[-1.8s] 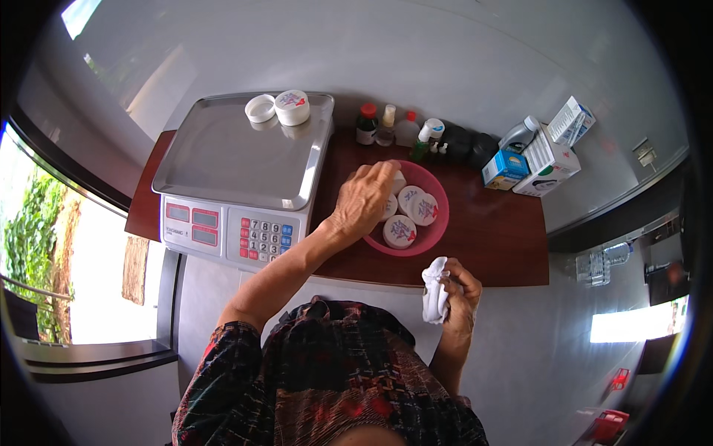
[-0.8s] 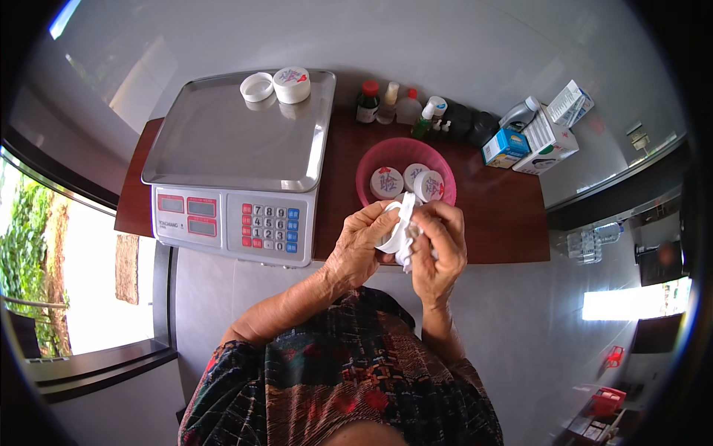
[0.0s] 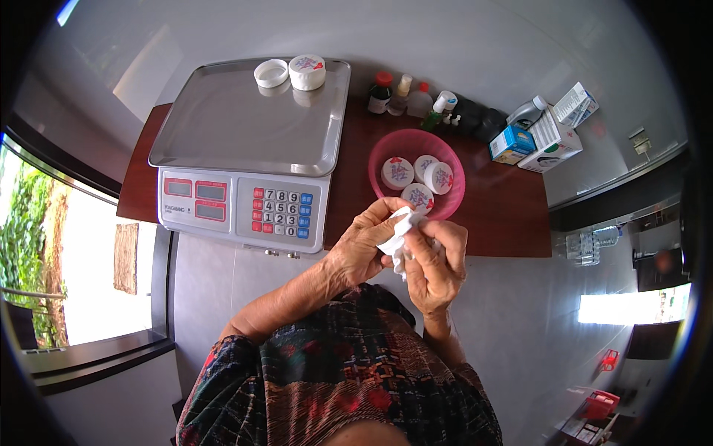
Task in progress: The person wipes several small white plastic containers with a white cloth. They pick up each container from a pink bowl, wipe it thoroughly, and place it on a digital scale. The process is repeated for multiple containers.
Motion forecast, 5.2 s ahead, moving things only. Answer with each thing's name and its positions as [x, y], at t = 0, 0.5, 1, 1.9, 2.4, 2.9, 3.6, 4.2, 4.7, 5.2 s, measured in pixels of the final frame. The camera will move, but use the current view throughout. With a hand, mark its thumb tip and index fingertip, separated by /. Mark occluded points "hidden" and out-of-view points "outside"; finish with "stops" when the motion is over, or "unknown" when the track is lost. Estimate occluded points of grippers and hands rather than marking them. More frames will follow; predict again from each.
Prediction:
white cloth: [399, 239] [423, 253] [413, 227] [421, 250] [417, 238] [413, 235] [407, 237] [392, 246] [397, 243] [396, 250]
white round plastic lid with printed label: [401, 224] [403, 249] [402, 227] [402, 228] [411, 217] [407, 214] [394, 209] [389, 218] stops
left hand: [402, 214]/[412, 209] [402, 223]/[411, 224] [407, 243]/[405, 227] [406, 243]/[399, 237] [383, 216]/[398, 221] [381, 204]/[388, 216] [397, 231]/[385, 222] [386, 239]/[377, 231] [393, 235]/[385, 220] [393, 238]/[379, 226]
right hand: [405, 246]/[409, 227] [423, 232]/[423, 228] [411, 230]/[419, 216] [425, 232]/[434, 218] [419, 226]/[434, 208] [425, 225]/[425, 207] [413, 224]/[412, 201] [398, 235]/[396, 207] [393, 236]/[385, 211] [402, 231]/[398, 202]

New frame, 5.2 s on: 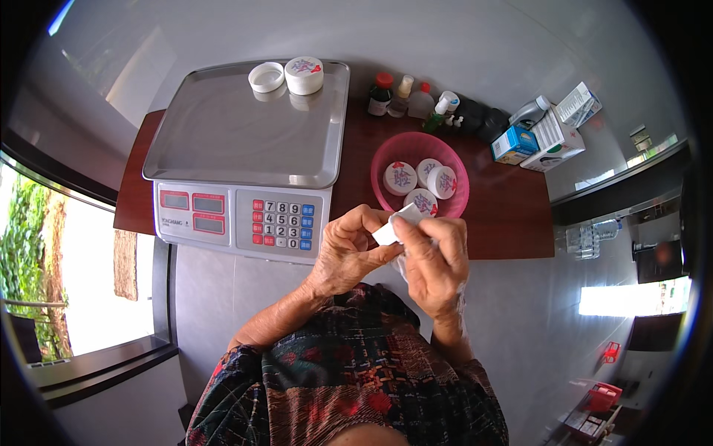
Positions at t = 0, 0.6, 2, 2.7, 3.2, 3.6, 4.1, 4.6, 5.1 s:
white cloth: [402, 263] [412, 254] [405, 240] [401, 255] [396, 257] [395, 258] [422, 265] [391, 269] [419, 256]
white round plastic lid with printed label: [396, 225] [395, 228] [393, 209] [389, 226] [388, 227] [386, 238] [396, 264] [397, 229] [402, 239]
left hand: [399, 249]/[384, 238] [401, 249]/[385, 241] [373, 211]/[372, 220] [373, 216]/[380, 215] [362, 204]/[392, 207] [372, 212]/[397, 216] [391, 237]/[415, 233] [371, 210]/[400, 212] [405, 246]/[408, 229]
right hand: [408, 242]/[405, 215] [422, 233]/[417, 205] [388, 242]/[382, 219] [413, 231]/[411, 202] [408, 247]/[408, 222] [406, 255]/[403, 229] [425, 241]/[409, 224] [397, 246]/[420, 214] [422, 242]/[419, 218]

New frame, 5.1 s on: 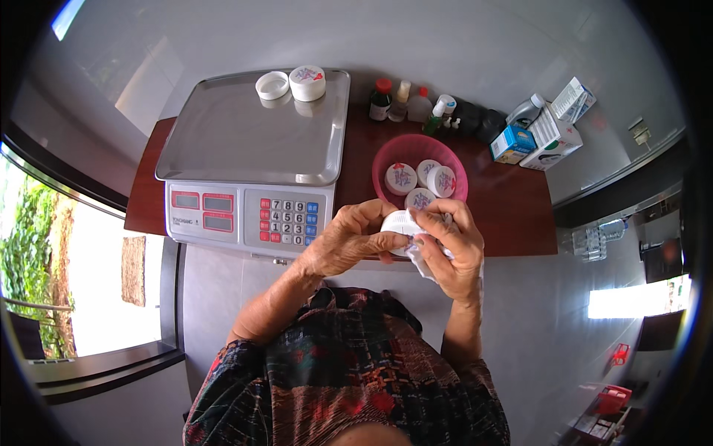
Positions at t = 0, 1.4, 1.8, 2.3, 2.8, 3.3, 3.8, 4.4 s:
white cloth: [418, 248] [420, 245] [431, 227] [421, 237] [422, 239] [428, 235] [434, 240] [413, 226]
white round plastic lid with printed label: [401, 232] [404, 223] [405, 223] [397, 213] [392, 212] [400, 222] [407, 218] [399, 201]
left hand: [404, 238]/[407, 224] [398, 238]/[390, 228] [397, 223]/[399, 219] [386, 213]/[393, 206] [384, 214]/[389, 209] [392, 217]/[399, 204] [395, 211]/[399, 200] [379, 192]/[390, 194]
right hand: [421, 235]/[416, 210] [442, 209]/[430, 199] [445, 218]/[442, 186] [418, 229]/[425, 213] [417, 210]/[416, 193] [426, 209]/[421, 195] [427, 224]/[423, 204] [387, 220]/[414, 195]

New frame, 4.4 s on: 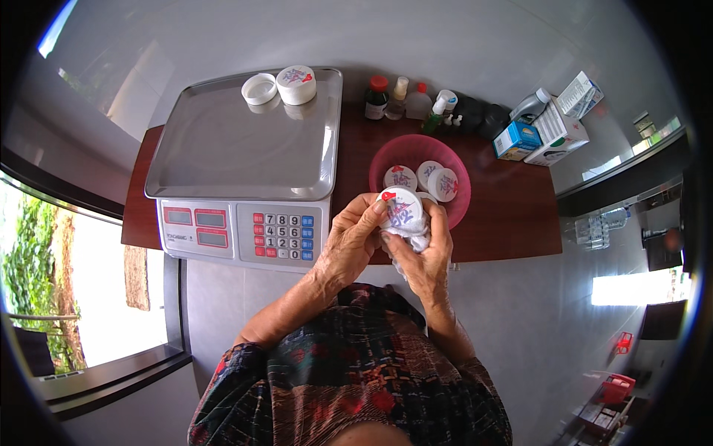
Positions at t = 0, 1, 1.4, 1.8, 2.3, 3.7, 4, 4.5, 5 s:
white cloth: [413, 236] [423, 238] [415, 238] [415, 249] [418, 247] [411, 235] [409, 238] [420, 246] [426, 245]
white round plastic lid with printed label: [399, 211] [401, 228] [395, 224] [395, 237] [410, 217] [398, 236] [395, 238] [393, 227] [403, 224]
left hand: [377, 203]/[389, 203] [382, 209]/[409, 218] [377, 205]/[401, 211] [385, 210]/[403, 213] [391, 219]/[404, 211] [396, 251]/[391, 241] [398, 257]/[394, 240] [400, 248]/[397, 233] [406, 248]/[401, 231]
right hand: [387, 231]/[414, 203] [410, 211]/[412, 205] [386, 242]/[403, 204] [404, 223]/[410, 215] [426, 215]/[430, 203] [405, 220]/[411, 205] [398, 221]/[405, 211] [422, 213]/[414, 211] [440, 205]/[433, 207]

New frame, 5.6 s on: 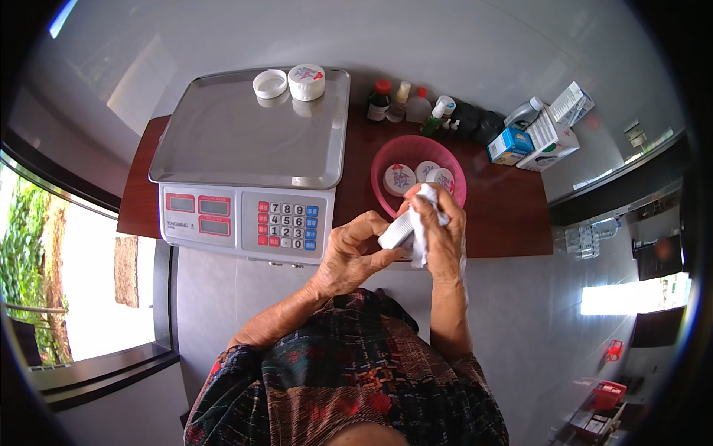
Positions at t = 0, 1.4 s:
white cloth: [421, 226] [403, 241]
white round plastic lid with printed label: [398, 231] [383, 210]
left hand: [400, 251]/[399, 238] [404, 238]/[382, 182]
right hand: [414, 199]/[408, 197] [393, 219]/[401, 208]

